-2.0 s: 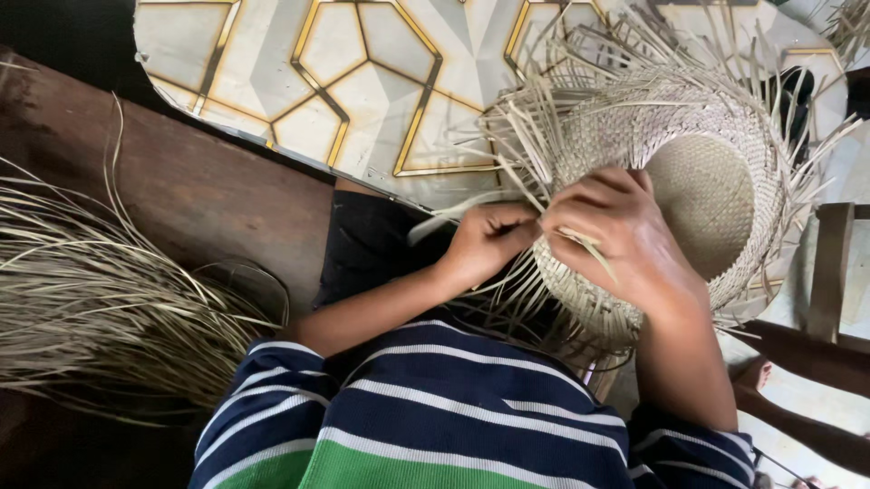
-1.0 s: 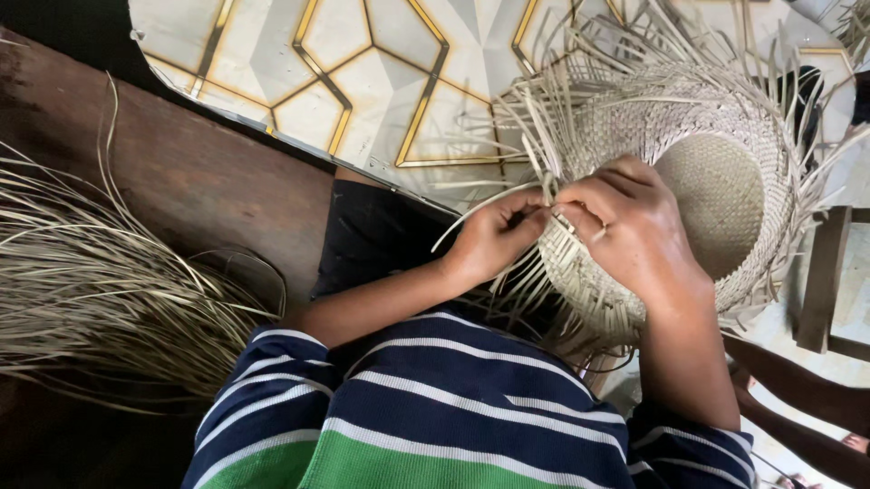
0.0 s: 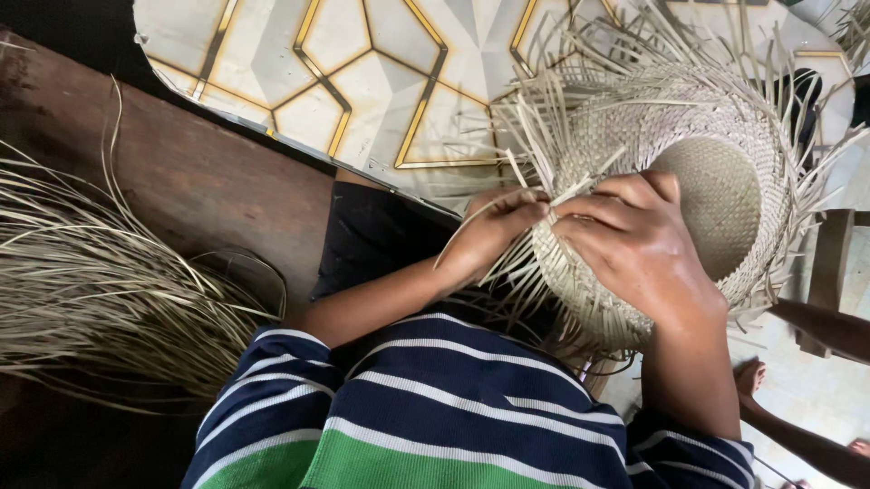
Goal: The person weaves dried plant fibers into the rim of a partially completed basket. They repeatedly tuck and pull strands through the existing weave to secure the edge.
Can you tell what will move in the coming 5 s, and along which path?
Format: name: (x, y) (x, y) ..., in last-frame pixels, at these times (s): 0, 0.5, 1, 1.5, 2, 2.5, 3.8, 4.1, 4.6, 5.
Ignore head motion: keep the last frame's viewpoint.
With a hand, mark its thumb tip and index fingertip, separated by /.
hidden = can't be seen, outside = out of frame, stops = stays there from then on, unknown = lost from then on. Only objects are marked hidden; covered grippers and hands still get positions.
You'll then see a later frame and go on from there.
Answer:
partly woven straw basket: (666, 206) (667, 206) (685, 210) (689, 205) (667, 201) (650, 198) (649, 164) (642, 160) stops
left hand: (548, 208)/(547, 214) (554, 216)/(548, 218) (547, 223)/(552, 216) (549, 202)/(548, 204) (545, 198)/(542, 194) (544, 204)/(534, 206) (521, 158)/(526, 162) (512, 178)/(520, 182) (510, 189)/(529, 182) (517, 194)/(526, 194)
right hand: (555, 222)/(559, 234) (559, 187)/(570, 187) (567, 212)/(583, 210) (590, 241)/(589, 256) (549, 209)/(543, 199) (544, 202)/(542, 197) (569, 211)/(590, 185) (568, 145)/(548, 142) (518, 173)/(536, 198) (517, 183)/(523, 180)

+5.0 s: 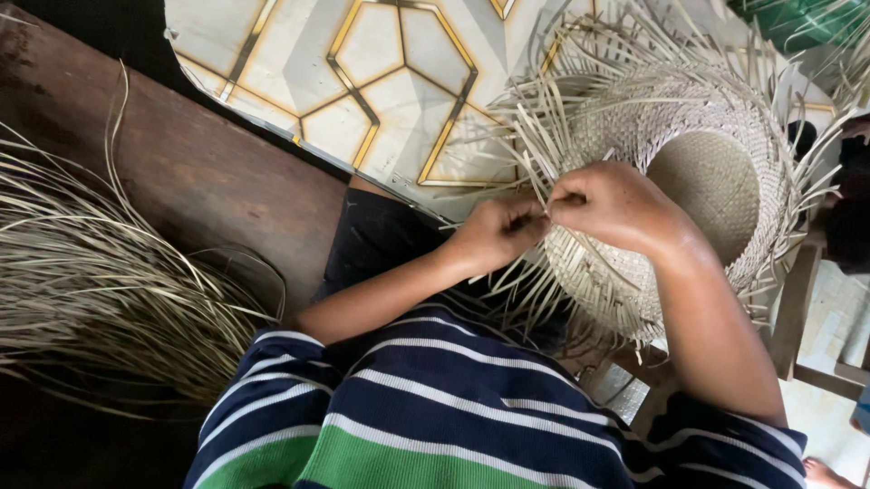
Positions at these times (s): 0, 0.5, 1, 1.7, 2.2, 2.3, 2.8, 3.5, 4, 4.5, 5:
partly woven straw basket: (669, 198) (676, 206) (672, 195) (678, 200) (672, 203) (671, 205) (671, 203) (673, 207) (677, 203) (688, 202) (686, 201)
left hand: (542, 222)/(550, 222) (542, 227)/(549, 231) (545, 231)/(551, 234) (549, 216)/(549, 230) (554, 222)/(552, 219) (553, 214)/(557, 211) (545, 210)/(555, 214) (552, 217)/(550, 226) (561, 210)/(563, 211) (563, 204)/(559, 200) (554, 216)/(552, 219)
right hand: (546, 213)/(549, 210) (578, 194)/(576, 183) (544, 212)/(546, 211) (562, 233)/(554, 230) (552, 214)/(548, 218) (554, 204)/(550, 201) (569, 228)/(580, 242) (565, 205)/(559, 194) (576, 241)/(575, 248) (579, 209)/(570, 183) (529, 266)/(527, 281)

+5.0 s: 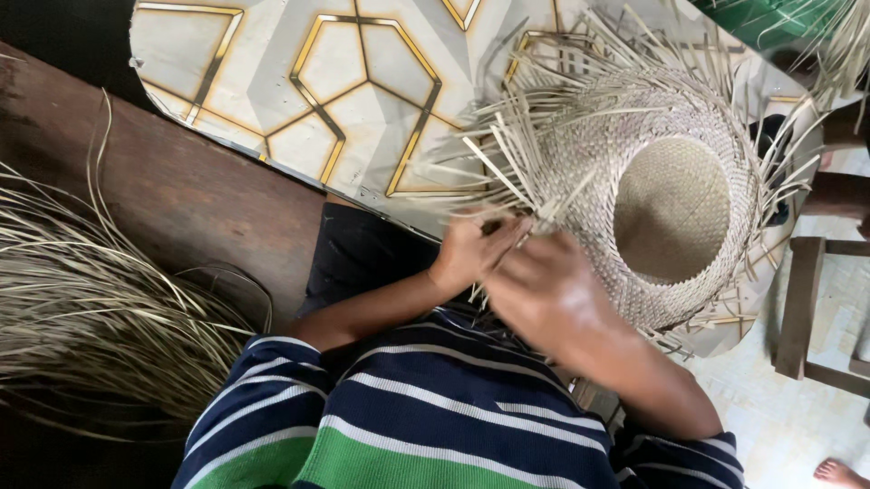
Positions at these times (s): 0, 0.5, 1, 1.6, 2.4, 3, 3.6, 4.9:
partly woven straw basket: (642, 201) (634, 201) (631, 206) (633, 205) (636, 205) (632, 210) (625, 207) (623, 205)
left hand: (519, 220)/(519, 224) (510, 222)/(504, 230) (508, 223)/(511, 217) (502, 228)/(510, 231) (511, 232)/(515, 240) (510, 227)/(516, 236) stops
right hand: (486, 272)/(486, 287) (469, 300)/(459, 291) (506, 210)/(524, 239) (510, 218)/(511, 215) (513, 216)/(510, 207) (535, 210)/(529, 209) (532, 235)/(526, 225) (529, 240)/(531, 245)

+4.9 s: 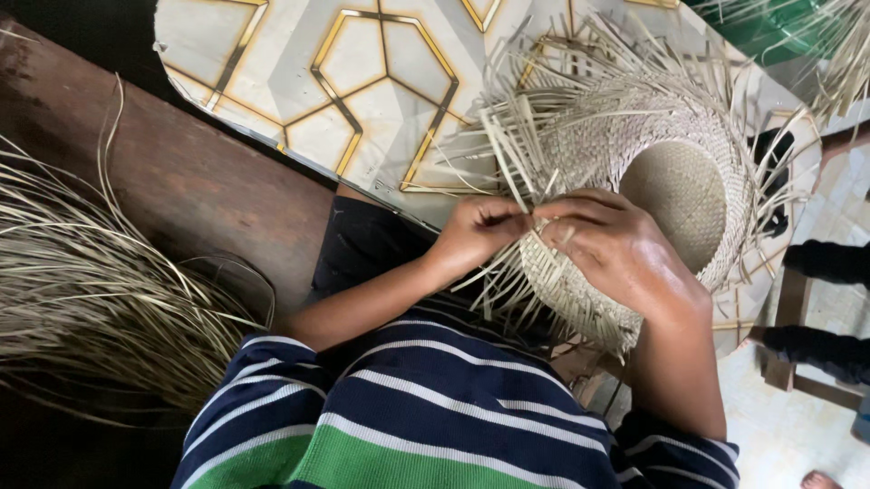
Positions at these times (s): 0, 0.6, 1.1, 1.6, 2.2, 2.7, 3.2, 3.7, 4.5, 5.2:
partly woven straw basket: (639, 205) (639, 203) (641, 206) (645, 208) (641, 201) (636, 203) (635, 202) (624, 201) (614, 201) (625, 206)
left hand: (528, 222)/(535, 221) (526, 210)/(523, 221) (532, 228)/(530, 230) (528, 229)/(525, 229) (523, 212)/(521, 201) (529, 222)/(531, 214) (518, 200)/(511, 214) (492, 218)/(494, 207) (503, 228)/(510, 223) (507, 240)/(512, 243)
right hand: (546, 236)/(549, 241) (534, 190)/(532, 201) (534, 202)/(535, 195) (530, 211)/(535, 206) (544, 234)/(530, 228) (534, 215)/(526, 197) (452, 271)/(458, 276) (503, 243)/(487, 233) (496, 218)/(498, 212) (500, 223)/(505, 224)

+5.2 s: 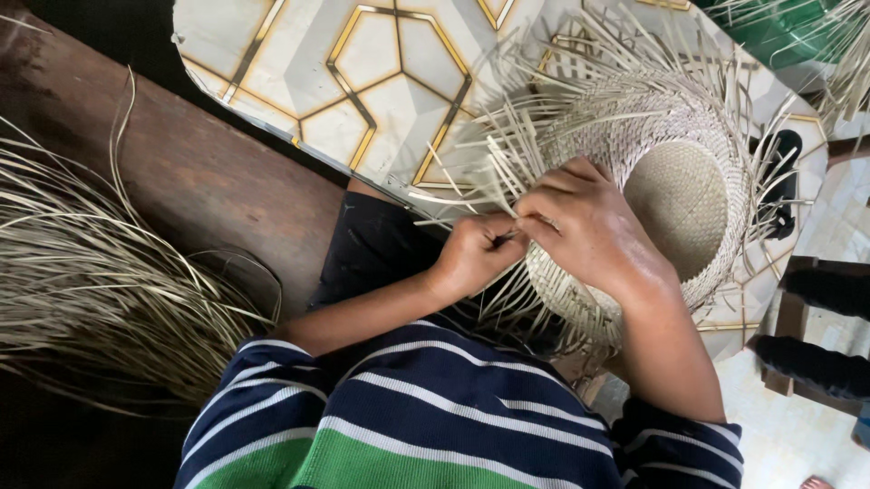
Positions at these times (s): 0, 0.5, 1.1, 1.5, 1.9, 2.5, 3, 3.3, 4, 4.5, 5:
left hand: (520, 237)/(525, 240) (531, 222)/(511, 244) (541, 228)/(548, 227) (535, 227)/(539, 228) (543, 227)/(548, 232) (551, 219)/(556, 228) (540, 229)/(541, 227) (537, 208)/(538, 212) (535, 199)/(528, 203) (525, 199)/(526, 192) (519, 212)/(521, 211)
right hand: (516, 220)/(522, 220) (573, 232)/(560, 216) (549, 220)/(543, 229) (548, 200)/(531, 213) (548, 220)/(553, 219) (561, 229)/(559, 238) (540, 214)/(546, 212) (560, 245)/(559, 249) (542, 206)/(535, 192) (541, 205)/(537, 210) (467, 266)/(457, 264)

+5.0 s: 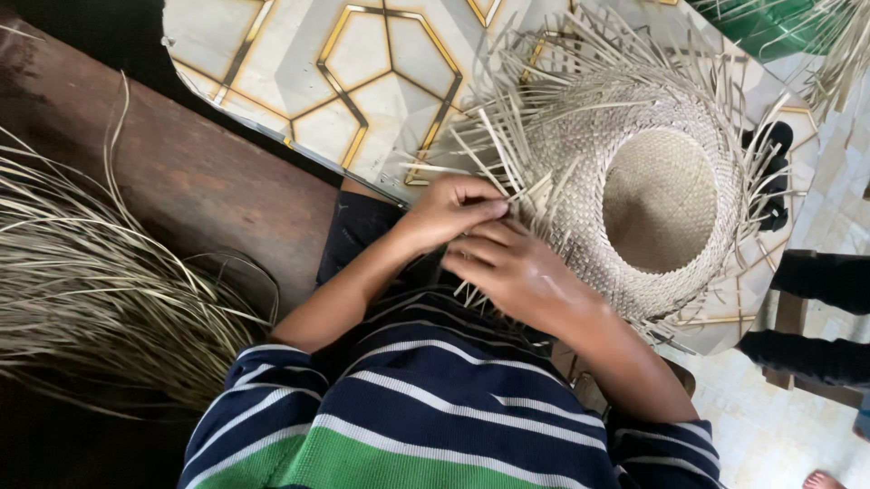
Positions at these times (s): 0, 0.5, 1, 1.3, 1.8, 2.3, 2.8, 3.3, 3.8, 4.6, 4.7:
partly woven straw basket: (633, 196) (643, 195) (653, 171) (648, 170) (647, 172) (650, 171) (655, 171) (653, 170) stops
left hand: (510, 208)/(513, 208) (520, 214)/(526, 206) (528, 199)/(531, 203) (523, 208)/(534, 207) (530, 209)/(537, 209) (532, 213)/(537, 210) (528, 212)/(533, 216) (530, 205)/(539, 208) (532, 199)/(539, 197) (529, 188)/(527, 198) (525, 186)/(526, 200)
right hand: (458, 262)/(448, 261) (644, 184)/(660, 169) (584, 117)/(566, 122) (530, 157)/(536, 195) (529, 194)/(532, 201) (554, 182)/(553, 172) (532, 207)/(541, 192) (548, 201)/(553, 217) (529, 195)/(533, 202) (548, 203)/(547, 213) (544, 202)/(541, 209)

